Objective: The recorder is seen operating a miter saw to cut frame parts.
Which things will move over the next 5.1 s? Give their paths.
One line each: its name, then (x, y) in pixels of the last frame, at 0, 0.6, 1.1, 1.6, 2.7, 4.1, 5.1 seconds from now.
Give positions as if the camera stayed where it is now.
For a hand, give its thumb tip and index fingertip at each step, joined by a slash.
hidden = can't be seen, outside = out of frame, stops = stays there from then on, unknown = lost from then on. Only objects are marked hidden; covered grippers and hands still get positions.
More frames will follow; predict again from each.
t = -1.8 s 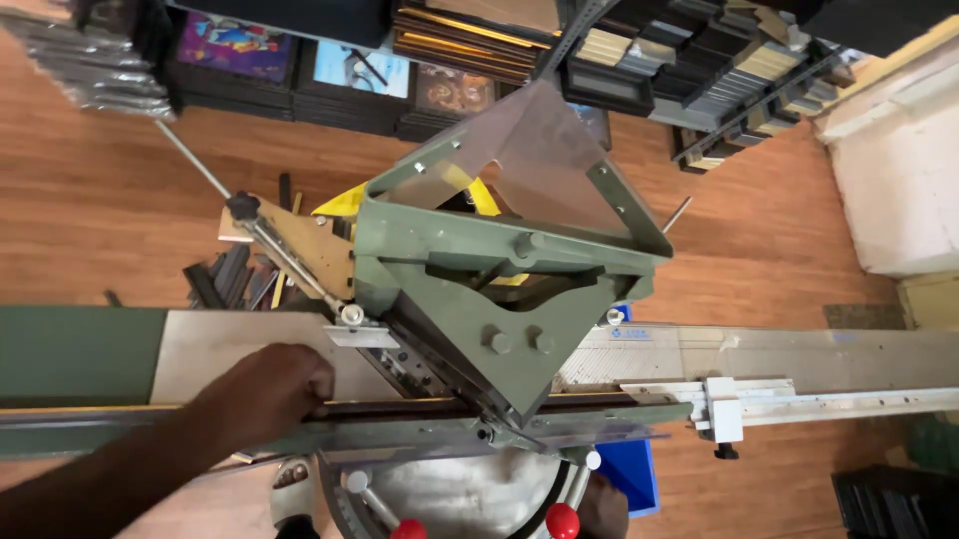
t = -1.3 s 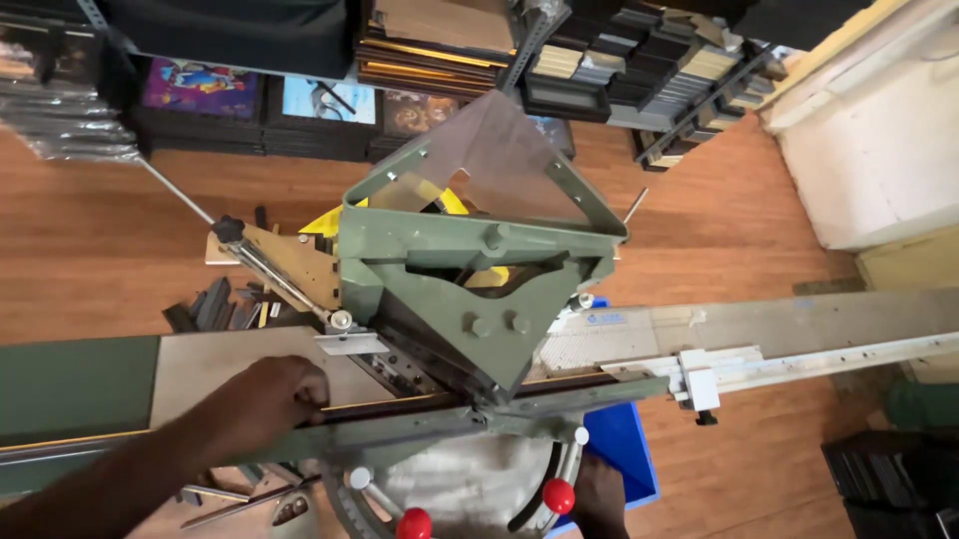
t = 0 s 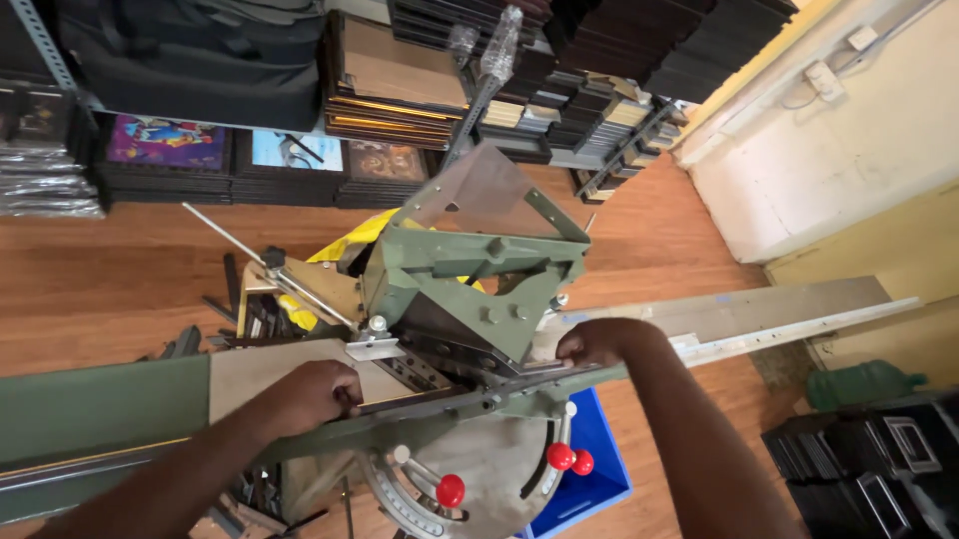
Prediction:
long black and gold moulding strip: (277, 430) (251, 435) (270, 425) (327, 415) (364, 423) (372, 416) (266, 442)
short mitred moulding piece: (548, 367) (527, 505) (503, 465) stops
cutter lever with red ball knob: (583, 463) (583, 463) (583, 463) (583, 463) hidden hidden (549, 535)
green V-shaped cutter head: (503, 304) (503, 304) (503, 304) (503, 304) (479, 332) (491, 332) (468, 315)
left hand: (345, 408)/(351, 405) (380, 395)/(387, 391) (273, 423)/(273, 416) (330, 416)/(348, 403) (359, 410)/(365, 409) (362, 411)/(370, 407) (360, 413)/(361, 408)
right hand: (569, 370)/(569, 366) (557, 506)/(536, 496) (503, 506)/(490, 511) (536, 522)/(529, 524) (550, 469)/(551, 447) (556, 475)/(559, 457) (588, 469)/(595, 467)

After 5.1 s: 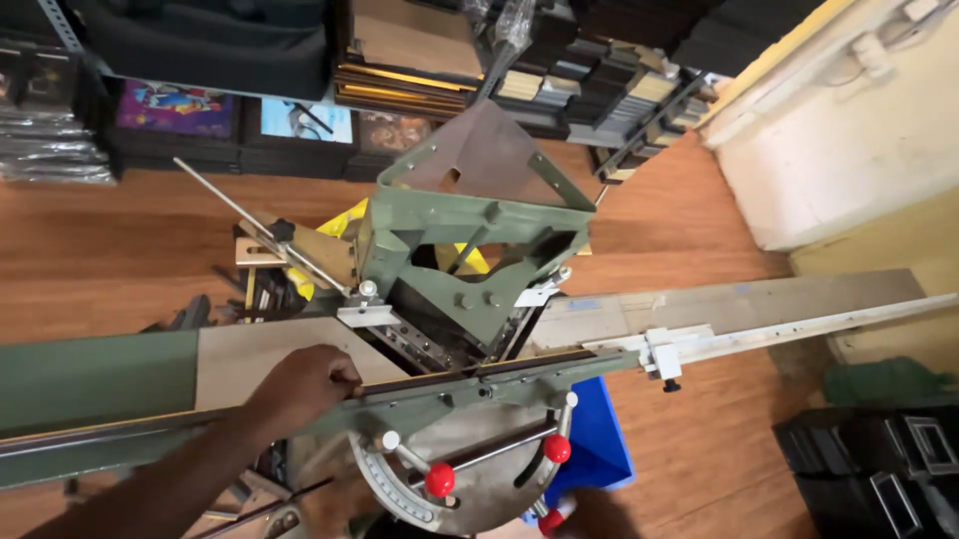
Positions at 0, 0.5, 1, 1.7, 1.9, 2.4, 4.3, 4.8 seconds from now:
long black and gold moulding strip: (255, 415) (243, 412) (249, 412) (311, 399) (311, 402) (354, 391) stops
short mitred moulding piece: (536, 362) (566, 357) (659, 509) (507, 460) stops
green V-shaped cutter head: (477, 292) (506, 269) (506, 269) (506, 269) (506, 269) (508, 266) hidden hidden
left hand: (353, 389)/(354, 384) (349, 393)/(353, 383) (400, 378)/(411, 372) (309, 396)/(329, 385) (294, 401)/(307, 393) (356, 390)/(366, 386) stops
right hand: (597, 457)/(605, 455) (579, 376)/(565, 358) (608, 487)/(602, 496) (496, 490)/(487, 514) (523, 503)/(518, 519) (543, 495)/(561, 478) unknown

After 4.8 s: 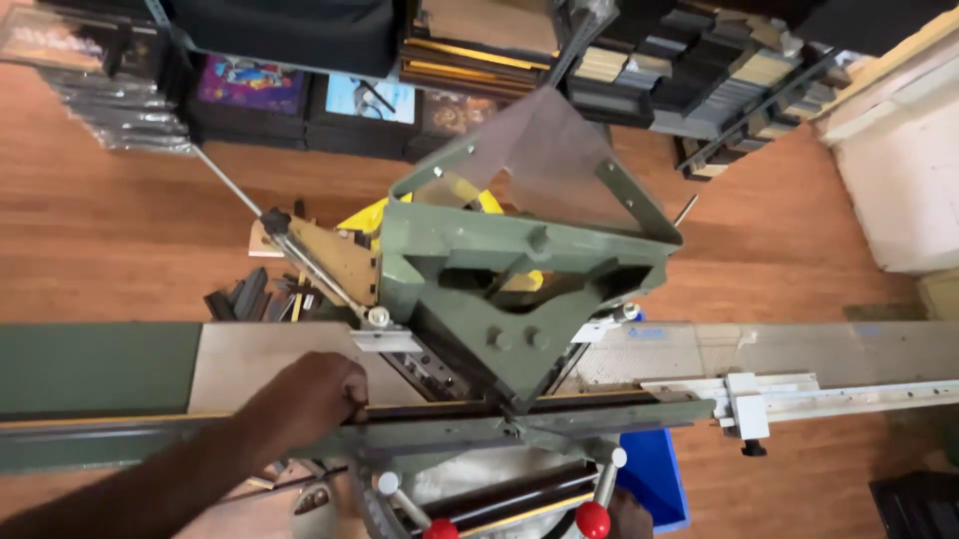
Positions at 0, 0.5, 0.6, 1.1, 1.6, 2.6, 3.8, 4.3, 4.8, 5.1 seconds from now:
long black and gold moulding strip: (348, 416) (346, 424) (352, 416) (353, 415) (230, 437) (221, 425) (330, 423) (344, 420) (335, 422) (329, 425)
short mitred moulding piece: hidden hidden hidden hidden (561, 414) outside (512, 529) stops
green V-shaped cutter head: hidden (517, 321) (513, 323) (498, 334) (506, 302) (543, 290) (537, 283) (536, 296) (496, 320) (507, 304)
left hand: (345, 404)/(355, 401) (342, 414)/(351, 414) (343, 412)/(350, 412) (345, 408)/(352, 403) (341, 412)/(344, 405) (384, 409)/(402, 408) (334, 418)/(341, 410) (335, 415)/(340, 405) (331, 415)/(333, 414) (325, 415)/(329, 417)

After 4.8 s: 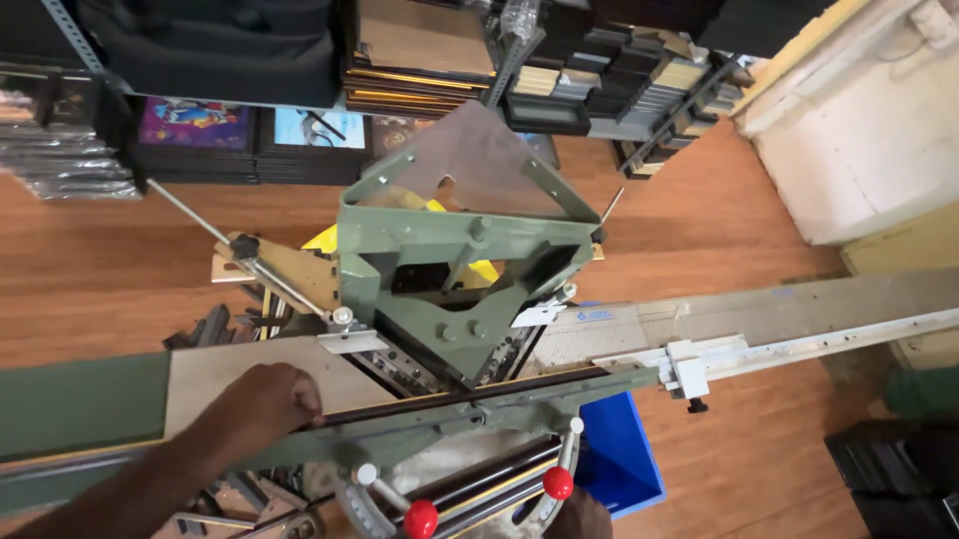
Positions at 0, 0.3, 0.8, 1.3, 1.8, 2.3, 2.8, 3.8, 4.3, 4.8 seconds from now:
long black and gold moulding strip: (318, 422) (312, 425) (320, 425) (323, 418) (316, 414) (326, 420) (320, 422) (190, 441) (224, 441) (261, 436)
short mitred moulding piece: hidden hidden hidden hidden hidden hidden hidden (569, 384) (611, 537) (502, 530)
green V-shaped cutter head: (463, 320) (473, 306) (468, 327) (497, 302) (471, 324) (501, 314) (467, 335) (494, 277) stops
left hand: (313, 416)/(315, 416) (307, 416)/(311, 418) (314, 415)/(315, 416) (313, 412)/(315, 412) (313, 411)/(312, 412) (318, 414)/(316, 413) (312, 409)/(311, 410) (291, 427)/(310, 421) (363, 409)/(383, 402) (264, 431)/(270, 426)
right hand: (543, 505)/(542, 481) (547, 487)/(551, 467) (550, 498)/(547, 491) (561, 523)/(566, 504) (558, 477)/(560, 456) (561, 482)/(563, 459) (559, 481)/(566, 456) (593, 387)/(577, 373) (573, 524)/(571, 538) (485, 530)/outside

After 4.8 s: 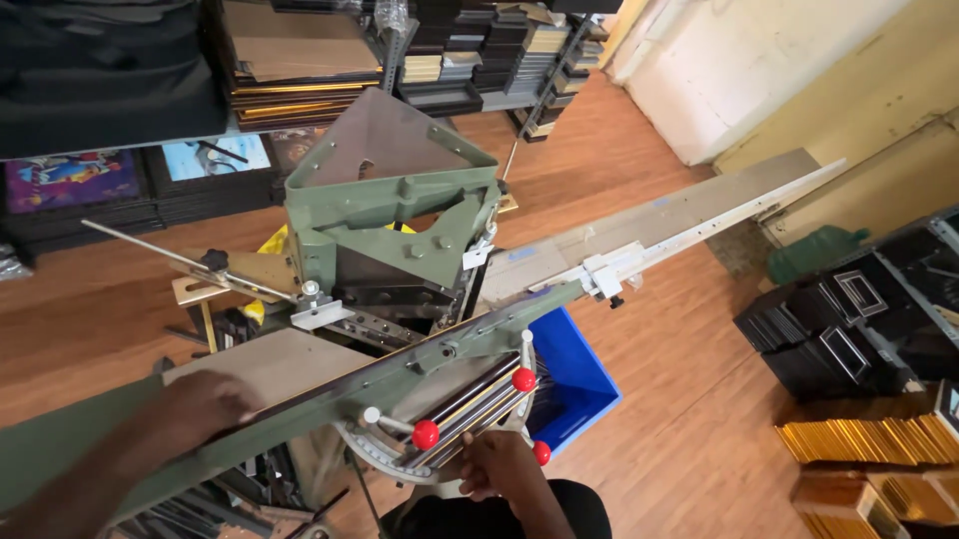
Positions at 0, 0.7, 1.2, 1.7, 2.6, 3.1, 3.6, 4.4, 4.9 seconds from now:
long black and gold moulding strip: (258, 419) (291, 402) (288, 403) (305, 396) (303, 392) stops
green V-shaped cutter head: (427, 240) (424, 244) (427, 259) (415, 291) (414, 297) (437, 271) (412, 298) (414, 299) (429, 278)
left hand: (260, 413)/(263, 410) (290, 402)/(292, 399) (288, 398)/(291, 399) (293, 392)/(296, 393) (288, 389)/(290, 388) (291, 385)/(292, 386) (283, 386)/(286, 388) stops
right hand: (470, 433)/(468, 456) (506, 451)/(518, 431) (521, 420)/(531, 416) (519, 420)/(522, 407) (528, 409)/(529, 406) (530, 416)/(525, 400) (527, 408)/(527, 402) (522, 400)/(525, 385) (520, 403)/(522, 392)

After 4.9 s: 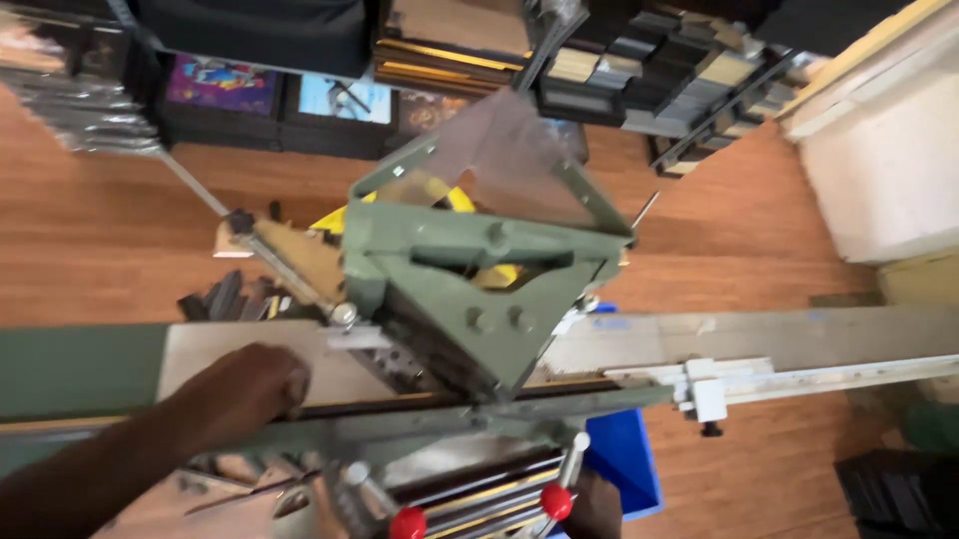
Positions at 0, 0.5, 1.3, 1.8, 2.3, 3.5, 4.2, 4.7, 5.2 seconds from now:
long black and gold moulding strip: (307, 413) (304, 403) (196, 435) (214, 421) (268, 419) (314, 421) (320, 415) stops
short mitred moulding piece: hidden hidden (549, 394) (735, 476) outside (494, 534) stops
green V-shaped cutter head: (501, 308) (470, 320) (507, 278) (507, 278) (507, 278) (511, 299) (471, 321) (502, 314) (479, 324)
left hand: (291, 398)/(288, 401) (289, 401)/(292, 398) (286, 414)/(278, 410) (292, 401)/(298, 396) (288, 406)/(292, 397) (310, 412)/(311, 411) stops
right hand: (551, 490)/(558, 477) (563, 482)/(568, 463) (619, 420)/(609, 386) (650, 456)/(654, 452) outside (548, 514)/(556, 494) (552, 513)/(565, 482) (555, 517)/(566, 483) (562, 512)/(570, 489)

